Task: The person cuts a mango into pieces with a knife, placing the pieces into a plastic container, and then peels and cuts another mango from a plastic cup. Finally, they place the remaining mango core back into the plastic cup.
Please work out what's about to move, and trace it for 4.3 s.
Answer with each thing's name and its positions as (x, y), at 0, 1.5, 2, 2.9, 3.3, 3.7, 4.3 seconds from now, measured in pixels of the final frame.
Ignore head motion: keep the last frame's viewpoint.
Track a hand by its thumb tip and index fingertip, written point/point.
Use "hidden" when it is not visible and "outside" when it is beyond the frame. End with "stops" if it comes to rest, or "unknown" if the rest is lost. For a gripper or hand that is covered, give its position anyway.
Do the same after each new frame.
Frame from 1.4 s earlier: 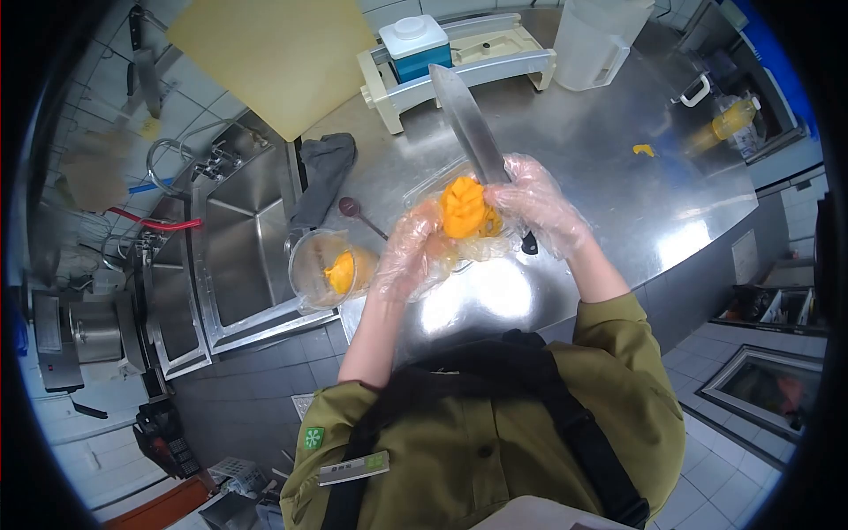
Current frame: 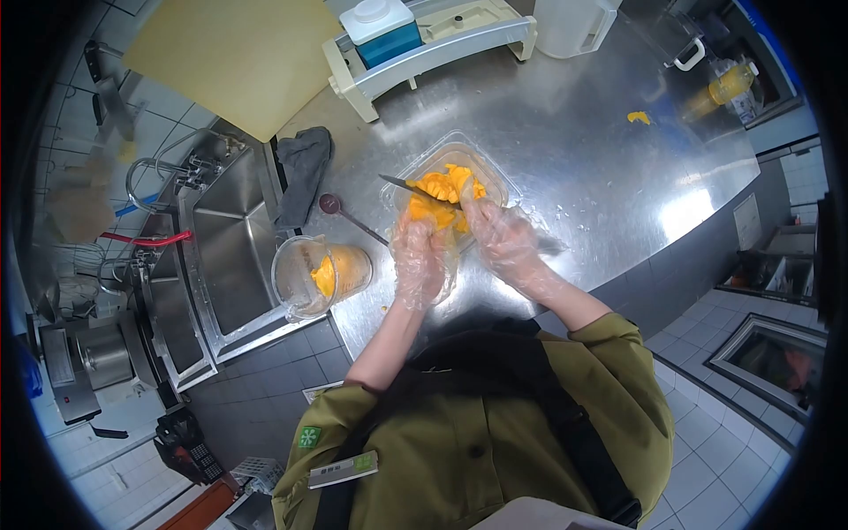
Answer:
black-handled kitchen knife: (453, 205) (460, 209) (442, 201) (441, 204) (447, 208) (440, 210) (435, 222)
mango half: (429, 212) (415, 206) (412, 208) (403, 212) (401, 211) (410, 219) (401, 215)
left hand: (424, 216)/(426, 197) (417, 222)/(416, 199) (412, 224)/(412, 204) (411, 209)/(409, 190) (404, 212)/(406, 201) (416, 219)/(415, 203) (404, 215)/(409, 200)
right hand: (488, 222)/(472, 189) (485, 232)/(469, 206) (470, 222)/(461, 190) (477, 222)/(459, 194) (487, 233)/(465, 197) (469, 233)/(461, 193) (477, 241)/(458, 212)

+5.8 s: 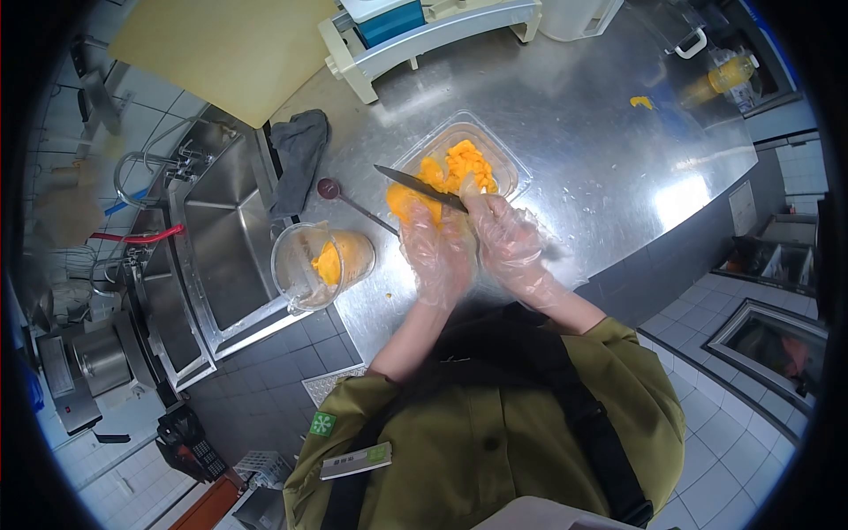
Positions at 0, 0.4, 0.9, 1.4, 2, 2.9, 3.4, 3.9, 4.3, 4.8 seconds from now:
black-handled kitchen knife: (450, 200) (478, 179) (488, 184) (487, 177) (477, 171) (477, 179) (470, 187) (477, 187) (478, 197) (476, 196)
mango half: (412, 201) (410, 201) (424, 178) (290, 280) hidden hidden hidden hidden hidden hidden
left hand: (414, 209)/(426, 181) (425, 202)/(430, 184) (418, 180)/(433, 171) (294, 288)/(287, 287) (335, 264)/(332, 256) (338, 262)/(326, 245) (336, 264)/(335, 254) (343, 248)/(334, 246) (339, 250)/(336, 246) (306, 250)/(304, 246)
right hand: (485, 221)/(475, 185) (486, 193)/(487, 191) (507, 196)/(507, 206) (492, 185)/(494, 188) (484, 178)/(486, 189) (487, 186)/(486, 195) (481, 193)/(481, 204) (487, 199)/(487, 209) (485, 208)/(487, 215) (485, 207)/(481, 212)

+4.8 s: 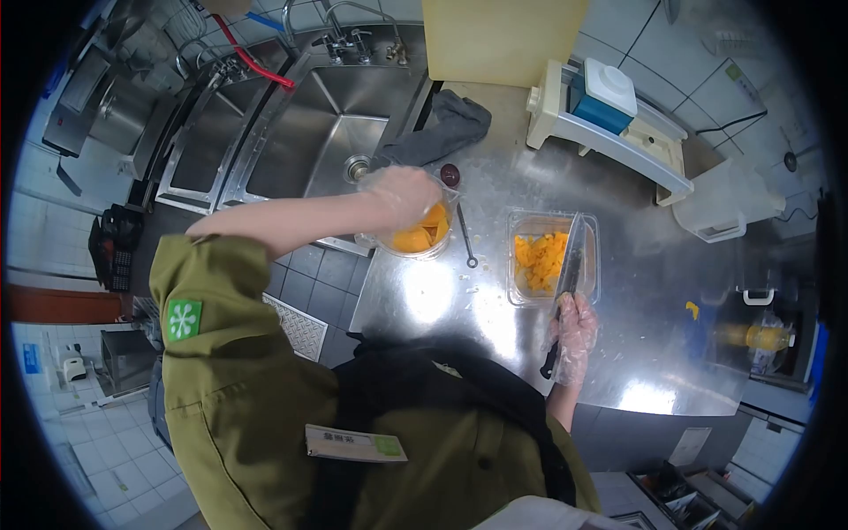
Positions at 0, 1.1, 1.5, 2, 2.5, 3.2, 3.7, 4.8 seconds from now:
black-handled kitchen knife: (567, 284) (601, 276) (612, 286) (628, 301) (614, 312) (628, 315) (614, 313) (610, 325)
mango half: (431, 212) (528, 251) (547, 257) (548, 254) (560, 259) (564, 250) (572, 253) (568, 243)
left hand: (418, 207)/(415, 202) (516, 192)/(561, 219) (547, 210)/(579, 230) (540, 205)/(578, 228) (550, 211)/(583, 240) (552, 217)/(588, 231) (563, 234)/(588, 217) (560, 209)/(587, 204)
right hand: (566, 296)/(559, 297) (643, 315)/(625, 273) (650, 324)/(634, 278) (656, 334)/(653, 292) (642, 346)/(637, 309) (643, 348)/(645, 307) (633, 348)/(632, 307) (622, 358)/(624, 327)

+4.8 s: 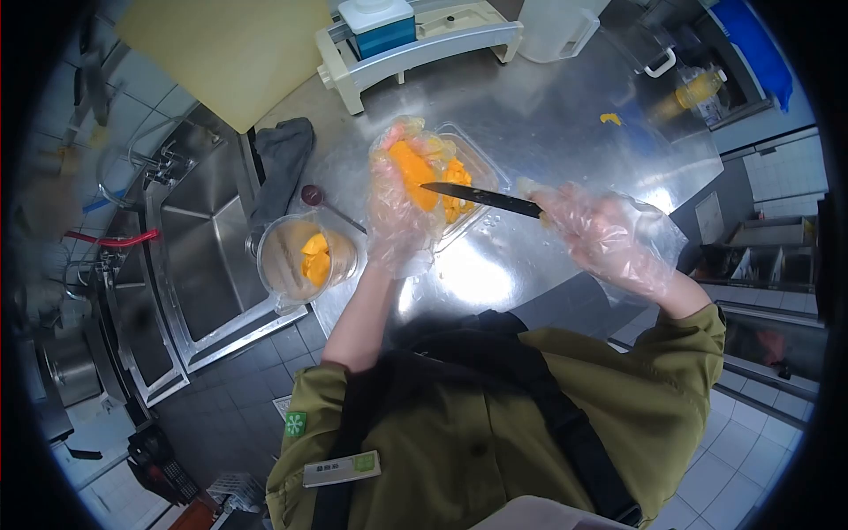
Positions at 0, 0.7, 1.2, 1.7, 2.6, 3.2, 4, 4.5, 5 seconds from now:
black-handled kitchen knife: (519, 205) (494, 148) (478, 155) (453, 201) (454, 197) (449, 193) (448, 209) (441, 196) (472, 188)
mango half: (413, 175) (449, 184) (431, 182) (429, 186) (420, 199) (410, 200) (426, 199) stops
left hand: (375, 158)/(405, 127) (426, 181)/(431, 165) (421, 199)/(422, 181) (426, 201)/(430, 189) (431, 217)/(422, 193) (417, 217)/(411, 192) (427, 223)/(435, 203) (432, 225)/(430, 204) (413, 221)/(419, 194)
right hand: (560, 222)/(533, 197) (477, 185)/(474, 163) (494, 175)/(487, 146) (485, 220)/(469, 189) (486, 221)/(473, 185) (478, 213)/(462, 181) (484, 226)/(467, 194) (472, 212)/(455, 185) (484, 196)/(464, 166)

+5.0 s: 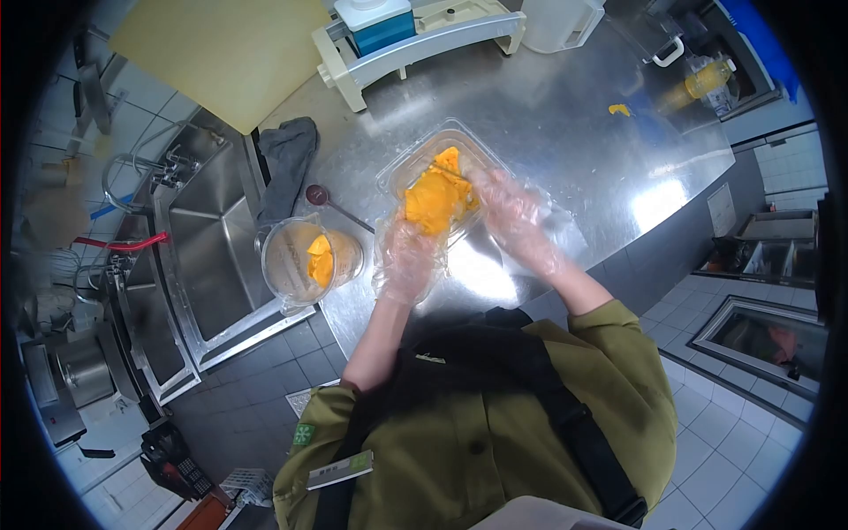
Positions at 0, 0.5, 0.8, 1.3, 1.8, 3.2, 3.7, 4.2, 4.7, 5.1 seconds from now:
black-handled kitchen knife: (474, 185) (469, 192) (467, 183) (454, 195) (464, 171) (486, 183) (470, 181) (496, 185) (423, 191) (258, 280)
mango half: (431, 203) (426, 195) (438, 194) (422, 192) (435, 205) (433, 191) (431, 202) (271, 250) (277, 239) (234, 287)
left hand: (415, 221)/(421, 193) (411, 215)/(418, 181) (419, 198)/(428, 176) (436, 197)/(429, 176) (441, 209)/(434, 185) (424, 198)/(427, 190) (427, 189)/(437, 183) (277, 253)/(265, 243) (269, 225)/(287, 220) (200, 284)/(218, 237)
right hand: (487, 194)/(465, 163) (482, 209)/(469, 181) (480, 202)/(473, 174) (491, 217)/(473, 183) (487, 195)/(479, 162) (494, 200)/(491, 170) (484, 200)/(480, 202) (503, 191)/(500, 199) (411, 219)/(412, 183) (263, 313)/(258, 285)

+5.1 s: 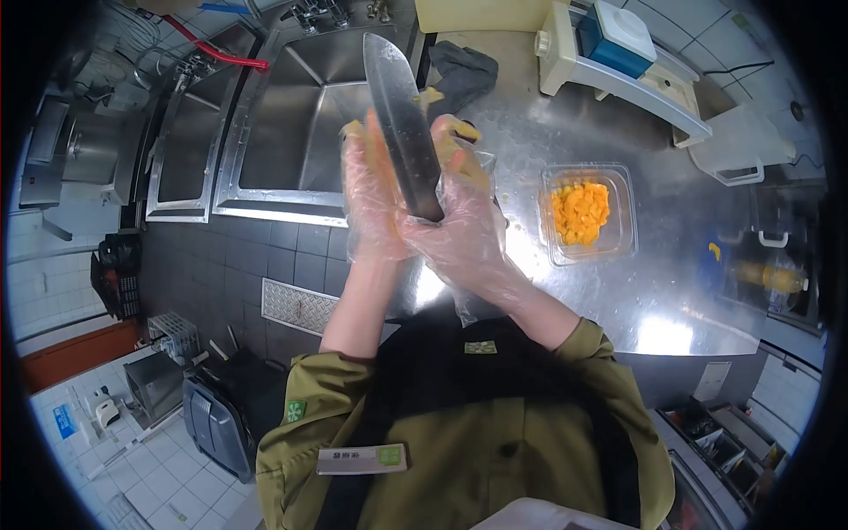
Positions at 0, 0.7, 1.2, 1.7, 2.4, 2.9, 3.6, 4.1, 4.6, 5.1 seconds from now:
black-handled kitchen knife: (419, 179) (563, 186) (556, 198) (559, 190) (564, 190) (564, 190) (580, 194) (550, 176) (527, 140) (501, 127)
mango half: hidden hidden hidden hidden hidden hidden hidden (440, 143) (459, 172) (456, 175)
left hand: (347, 133)/(401, 103) (444, 185)/(443, 180) (443, 175)/(442, 173) (428, 197)/(428, 193) (445, 182)/(443, 181) (437, 182)/(435, 182) (452, 174)/(445, 168) (432, 149)/(434, 136) (442, 180)/(458, 161) (459, 185)/(472, 165)
right hand: (403, 216)/(411, 182) (536, 204)/(537, 191) (531, 217)/(536, 206) (536, 205)/(541, 197) (541, 207)/(546, 198) (542, 209)/(548, 201) (555, 214)/(560, 209) (515, 204)/(528, 190) (498, 174)/(509, 154) (490, 166)/(508, 157)

